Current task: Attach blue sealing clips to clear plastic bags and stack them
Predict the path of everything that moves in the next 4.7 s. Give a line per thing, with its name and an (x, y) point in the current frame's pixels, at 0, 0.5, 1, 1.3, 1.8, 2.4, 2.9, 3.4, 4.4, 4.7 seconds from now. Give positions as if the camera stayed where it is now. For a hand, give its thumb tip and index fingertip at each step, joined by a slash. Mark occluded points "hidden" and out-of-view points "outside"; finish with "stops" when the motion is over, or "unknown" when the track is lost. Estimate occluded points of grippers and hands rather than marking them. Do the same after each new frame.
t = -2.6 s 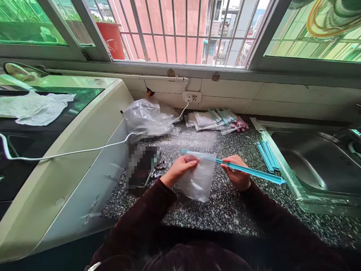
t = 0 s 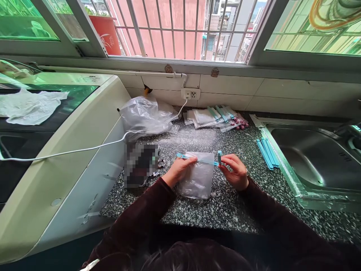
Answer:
blue sealing clip: (210, 161) (205, 158) (202, 158) (204, 155) (201, 157) (201, 162) (201, 166) (203, 165) (199, 158) (200, 159)
left hand: (198, 158)/(198, 157) (199, 158)/(199, 158) (198, 157)/(198, 160) (200, 163)/(201, 160) (199, 161)/(198, 160) (199, 163)/(198, 161) (200, 163)/(199, 166) (200, 162)/(200, 160) (199, 162)/(200, 161) (198, 158)/(196, 161)
right hand: (220, 165)/(217, 160) (216, 166)/(213, 162) (213, 167)/(209, 163) (214, 166)/(211, 162) (214, 167)/(211, 162) (212, 169)/(211, 167) (210, 171)/(208, 164) (210, 169)/(209, 161) (212, 166)/(209, 164) (211, 166)/(209, 165)

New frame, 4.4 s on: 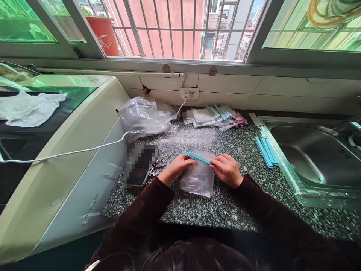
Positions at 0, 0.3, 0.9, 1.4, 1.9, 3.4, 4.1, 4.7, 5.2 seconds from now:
folded clear plastic bag: (198, 175) (198, 175) (198, 175) (199, 176) (198, 177) (198, 171) (196, 163) (201, 131) (200, 115)
blue sealing clip: (198, 157) (199, 158) (200, 159) (200, 159) (200, 159) (200, 156) (195, 150) (206, 122) (210, 112)
left hand: (198, 162)/(199, 160) (196, 157)/(195, 160) (192, 154)/(191, 160) (195, 155)/(192, 158) (195, 156)/(191, 159) (194, 155)/(194, 156) (190, 149)/(189, 150) (197, 131)/(192, 127) (196, 120)/(191, 112)
right hand: (211, 165)/(208, 163) (210, 165)/(208, 164) (213, 163)/(211, 161) (210, 167)/(209, 166) (209, 167)/(210, 168) (209, 166)/(208, 163) (211, 156)/(210, 151) (214, 131)/(215, 131) (211, 118)/(213, 119)

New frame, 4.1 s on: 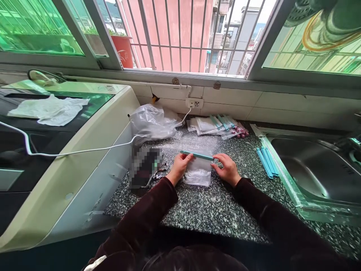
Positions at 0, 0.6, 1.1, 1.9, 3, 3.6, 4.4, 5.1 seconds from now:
folded clear plastic bag: (198, 169) (204, 139) (204, 124) stops
blue sealing clip: (198, 156) (209, 131) (213, 121) stops
large clear plastic bag: (150, 120) (150, 120) (150, 120) (150, 120) (164, 115) (209, 171) (202, 178) (215, 175)
left hand: (194, 154)/(192, 156) (200, 138)/(196, 134) (199, 128)/(195, 121) (188, 126)/(188, 121) (151, 110)/(160, 114) (191, 165)/(191, 167) (184, 170)/(182, 174) (184, 171)/(181, 172)
right hand: (212, 163)/(212, 158) (217, 139)/(217, 139) (214, 127)/(215, 128) (207, 124)/(207, 125) (188, 115)/(188, 118) (235, 199)/(232, 201) (218, 153)/(221, 155) (270, 171)/(271, 174)

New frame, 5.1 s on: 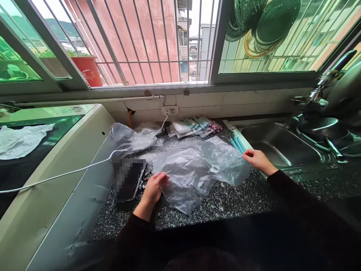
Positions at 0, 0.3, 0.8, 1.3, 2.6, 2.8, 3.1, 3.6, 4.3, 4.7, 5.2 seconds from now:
large clear plastic bag: (197, 170) (197, 179) (197, 180) (200, 183) (208, 167) (219, 171) (226, 175) (230, 163) (215, 155) (191, 174) (188, 183)
left hand: (168, 173)/(167, 176) (170, 186)/(170, 190) (171, 196)/(160, 204) (182, 157)/(187, 154) (165, 148)/(165, 142) (169, 152)/(170, 151) (180, 167)/(183, 161) (182, 171)/(182, 175) (200, 164)/(198, 164) (177, 163)/(175, 167) (173, 173)/(171, 168)
right hand: (241, 155)/(243, 158) (239, 151)/(239, 153) (237, 183)/(237, 184) (220, 199)/(222, 193) (245, 142)/(243, 144) (248, 139)/(245, 141) (252, 134)/(249, 135) (253, 114)/(249, 116) (202, 98)/(200, 96) (183, 119)/(182, 119) (206, 172)/(205, 169)

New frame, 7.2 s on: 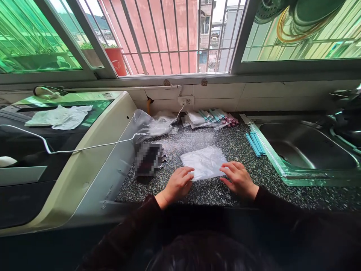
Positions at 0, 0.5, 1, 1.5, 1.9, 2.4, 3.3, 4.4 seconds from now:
large clear plastic bag: (205, 163) (203, 169) (206, 176) (207, 179) (209, 180) (206, 165) (206, 163) (199, 176)
left hand: (189, 180)/(195, 180) (187, 177)/(192, 175) (190, 190)/(196, 180) (191, 179)/(198, 175) (191, 181)/(198, 178) (193, 170)/(191, 177) (207, 175)/(208, 167) (200, 155)/(198, 158)
right hand: (221, 176)/(219, 170) (218, 172)/(213, 174) (220, 178)/(216, 179) (222, 179)/(218, 179) (227, 179)/(223, 179) (223, 169)/(228, 178) (224, 174)/(223, 170) (209, 156)/(212, 160)

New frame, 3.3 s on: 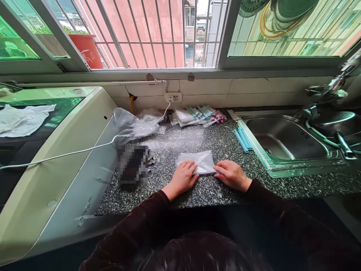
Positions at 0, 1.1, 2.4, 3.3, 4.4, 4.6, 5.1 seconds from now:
large clear plastic bag: (197, 163) (189, 179) (185, 166) (179, 166) (179, 168) (180, 166) (183, 171)
blue sealing clip: hidden (239, 140) (241, 139) (204, 138) (183, 152) (185, 150) (185, 153)
left hand: (198, 175)/(198, 166) (189, 157)/(188, 159) (185, 154)/(183, 156) (180, 153)/(178, 153) (180, 149)/(180, 154) (179, 148)/(177, 154) (183, 151)/(184, 157)
right hand: (215, 172)/(214, 168) (198, 156)/(202, 160) (242, 144)/(246, 145) (209, 143)/(211, 145) (193, 156)/(194, 154) (194, 155)/(195, 151) (192, 157)/(192, 155)

